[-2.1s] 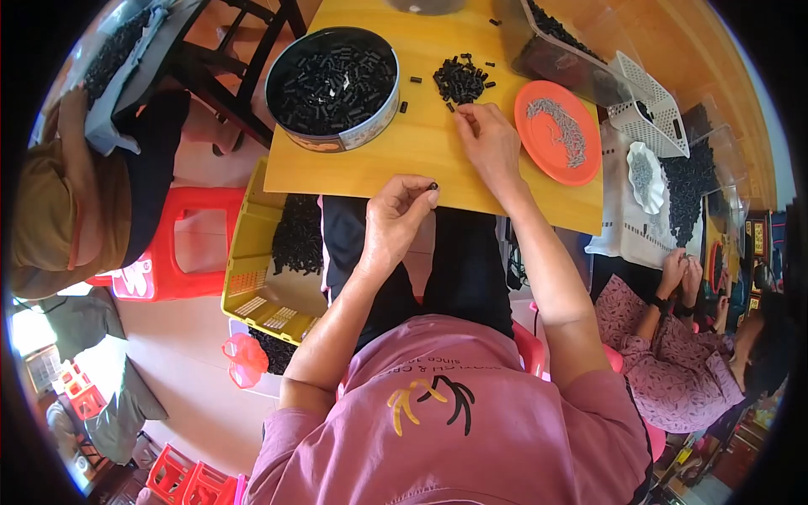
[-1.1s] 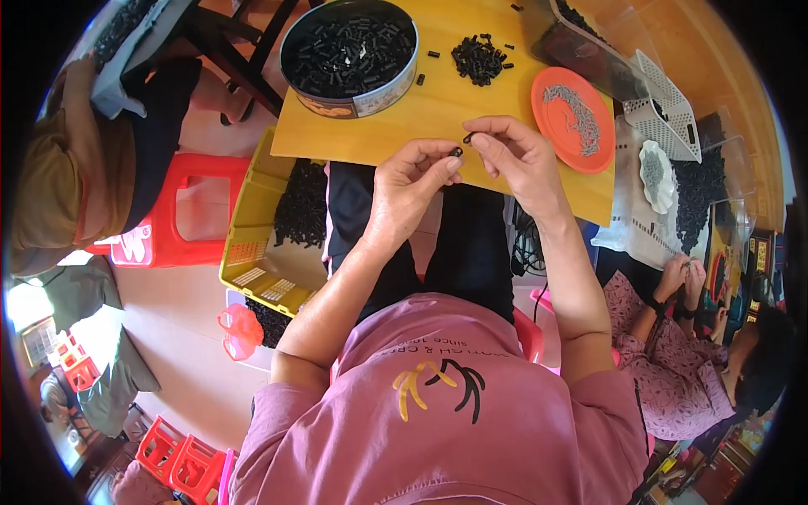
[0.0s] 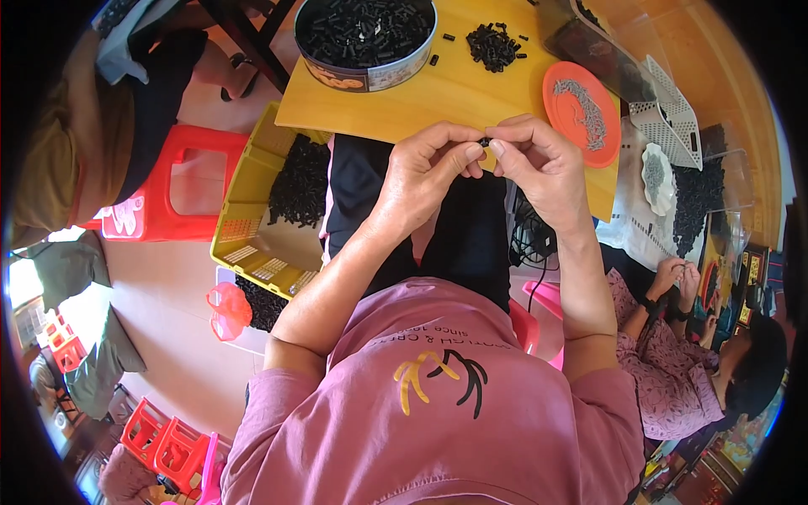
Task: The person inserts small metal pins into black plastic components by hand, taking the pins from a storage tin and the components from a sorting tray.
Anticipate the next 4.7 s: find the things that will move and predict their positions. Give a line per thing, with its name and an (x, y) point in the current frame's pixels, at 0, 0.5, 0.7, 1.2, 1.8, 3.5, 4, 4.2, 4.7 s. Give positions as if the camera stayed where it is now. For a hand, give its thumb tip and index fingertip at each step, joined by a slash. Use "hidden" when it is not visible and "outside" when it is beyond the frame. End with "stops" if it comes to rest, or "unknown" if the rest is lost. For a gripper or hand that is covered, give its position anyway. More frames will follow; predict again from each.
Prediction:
black plastic housing: (481, 143) (484, 148) (487, 150) (486, 154) (494, 177) hidden hidden hidden hidden
small black plastic plunger: (487, 141) (493, 147) (495, 150) (500, 154) (503, 177) hidden hidden hidden hidden
black plastic housing: (434, 59) (434, 59) (434, 59) (434, 59) (434, 59) (473, 127) (490, 143) (505, 153) (494, 152)
left hand: (475, 149)/(481, 143) (482, 156)/(484, 147) (485, 158)/(488, 149) (482, 164)/(484, 148) (492, 196)/(503, 173) (457, 129)/(465, 118) (471, 141)/(487, 134) (483, 147)/(495, 139) (486, 159)/(488, 139)
right hand: (497, 146)/(491, 135) (506, 148)/(497, 139) (508, 155)/(502, 141) (529, 148)/(506, 138) (512, 168)/(494, 177) (475, 142)/(487, 117) (525, 167)/(533, 153) (514, 167)/(525, 154) (507, 165)/(497, 158)

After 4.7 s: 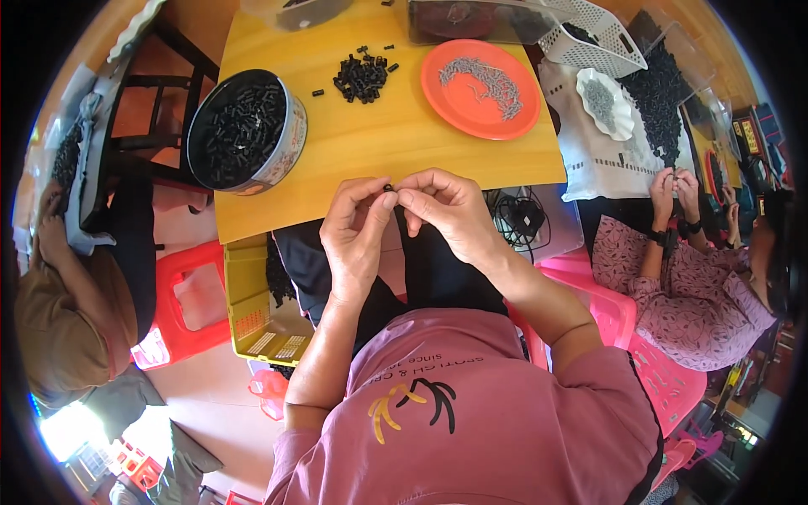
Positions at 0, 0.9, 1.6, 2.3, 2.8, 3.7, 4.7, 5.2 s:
black plastic housing: (389, 189) (388, 200) (393, 181) (387, 190) (348, 190) (347, 191) (357, 196) (355, 204)
small black plastic plunger: (389, 47) (389, 47) (389, 47) (389, 47) (375, 48) hidden (375, 177) (381, 186)
small metal pin: hidden hidden (425, 105) (384, 186) hidden hidden hidden hidden
left hand: (388, 198)/(381, 178) (388, 210)/(387, 194) (391, 191)/(393, 176) (388, 193)/(388, 181) (350, 196)/(350, 185) (351, 200)/(350, 188) (357, 207)/(354, 192) (366, 210)/(356, 194)
right hand: (407, 195)/(397, 191) (472, 81)/(475, 78) (432, 110)/(423, 103) (401, 193)/(391, 177) (374, 55)/(373, 48) (407, 48)/(403, 46) (365, 182)/(358, 178) (372, 190)/(365, 187)

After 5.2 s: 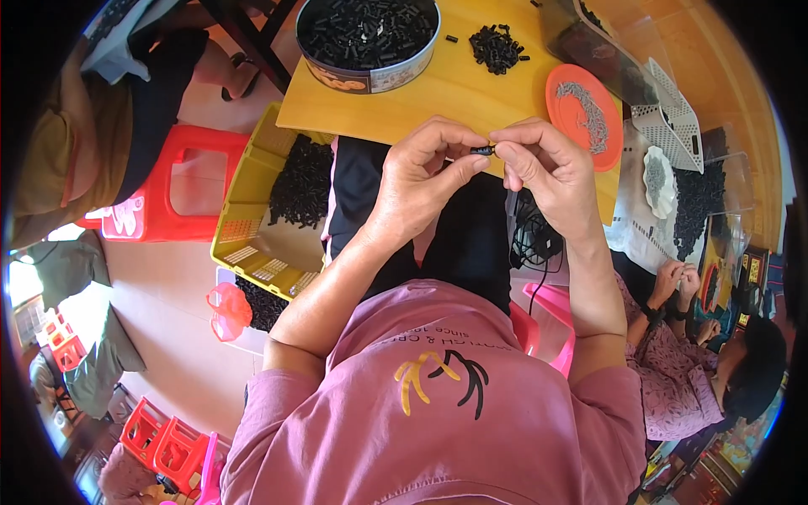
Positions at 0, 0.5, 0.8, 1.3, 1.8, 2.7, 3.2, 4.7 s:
black plastic housing: (481, 150) (481, 155) (476, 148) (480, 153) (484, 155) (483, 188) hidden hidden
small black plastic plunger: (491, 149) (487, 154) (483, 146) (490, 152) (491, 154) (496, 187) hidden hidden
left hand: (481, 162)/(480, 143) (480, 161)/(477, 152) (477, 160)/(472, 145) (477, 162)/(476, 146) (479, 164)/(479, 151) (481, 199)/(486, 179) (318, 169)/(306, 152) (486, 172)/(485, 151)
right hand: (506, 148)/(496, 142) (498, 150)/(493, 149) (493, 144)/(484, 143) (501, 155)/(495, 147) (500, 158)/(494, 148) (498, 181)/(484, 186) (514, 91)/(511, 84) (506, 173)/(503, 162)

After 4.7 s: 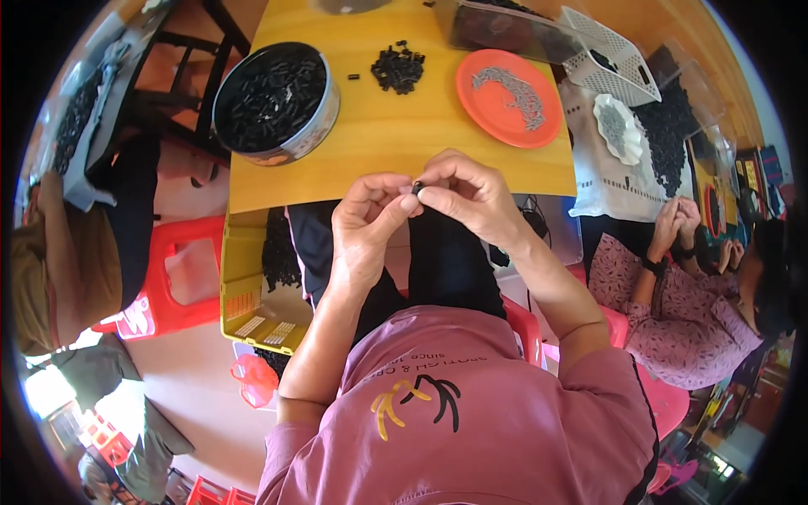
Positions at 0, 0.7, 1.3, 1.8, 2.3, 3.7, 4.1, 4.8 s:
black plastic housing: (418, 188) (409, 184) (419, 175) (416, 182) (397, 163) (391, 163) stops
black plastic housing: hidden hidden hidden hidden hidden (407, 113) (410, 117) (376, 100)
small metal pin: hidden hidden (431, 148) (415, 176) hidden hidden hidden hidden
left hand: (411, 198)/(405, 177) (405, 192)/(406, 179) (412, 185)/(414, 170) (412, 192)/(413, 179) (395, 173)/(395, 162) (387, 171)/(388, 160) stops
right hand: (430, 192)/(424, 182) (506, 98)/(512, 99) (445, 150)/(434, 143) (425, 179)/(418, 172) (420, 155)/(412, 134) (414, 98)/(415, 93) (414, 122)/(416, 117) (380, 104)/(382, 92)

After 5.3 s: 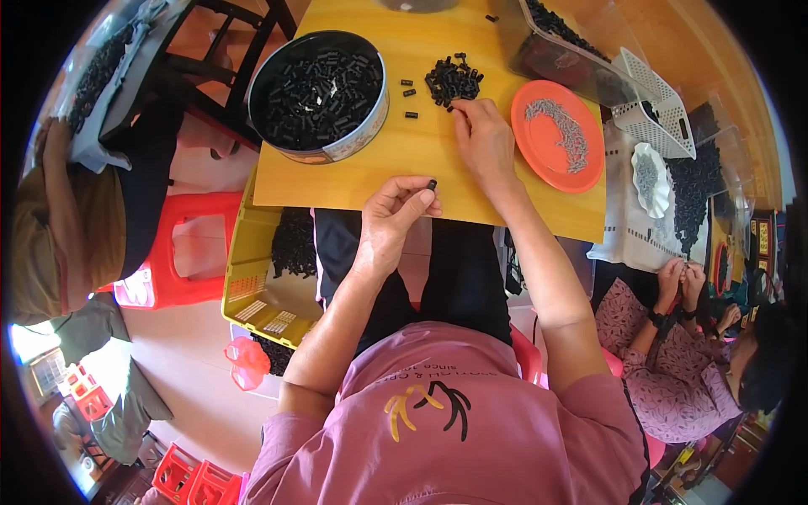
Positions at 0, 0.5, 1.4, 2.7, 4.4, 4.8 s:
black plastic housing: (432, 184) (432, 185) (443, 191) (449, 222) (406, 237) hidden
small black plastic plunger: (449, 109) (447, 120) (455, 185) (455, 218) (415, 235) hidden
left hand: (427, 193)/(429, 181) (427, 193)/(429, 181) (435, 201)/(438, 185) (440, 229)/(442, 218) (399, 245)/(400, 226) (279, 244)/(268, 230)
right hand: (458, 112)/(457, 106) (452, 122)/(455, 115) (463, 188)/(455, 182) (461, 219)/(463, 216) (426, 231)/(403, 238) (423, 121)/(423, 112)

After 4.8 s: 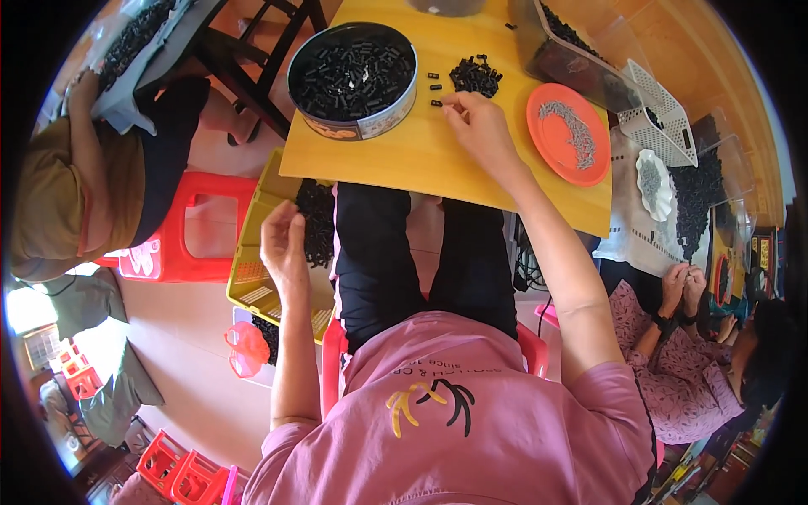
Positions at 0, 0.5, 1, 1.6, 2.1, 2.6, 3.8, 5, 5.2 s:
black plastic housing: (437, 104) (449, 134) (471, 176) (464, 170) (463, 172) (463, 172) (485, 178) (450, 155) (446, 153)
small metal pin: hidden hidden hidden hidden hidden (557, 162) (485, 175) hidden hidden
left hand: (300, 217)/(289, 203) (416, 180)/(416, 159) (466, 184)/(466, 167) (459, 177)/(458, 168) (458, 179)/(457, 169) (458, 179)/(457, 169) (481, 187)/(481, 178) (448, 167)/(448, 156) (446, 164)/(446, 152)
right hand: (447, 111)/(447, 104) (455, 143)/(449, 134) (476, 185)/(478, 173) (577, 148)/(577, 142) (570, 140)/(572, 134) (566, 167)/(564, 159) (494, 181)/(494, 173) (467, 109)/(472, 105) (474, 113)/(475, 113)

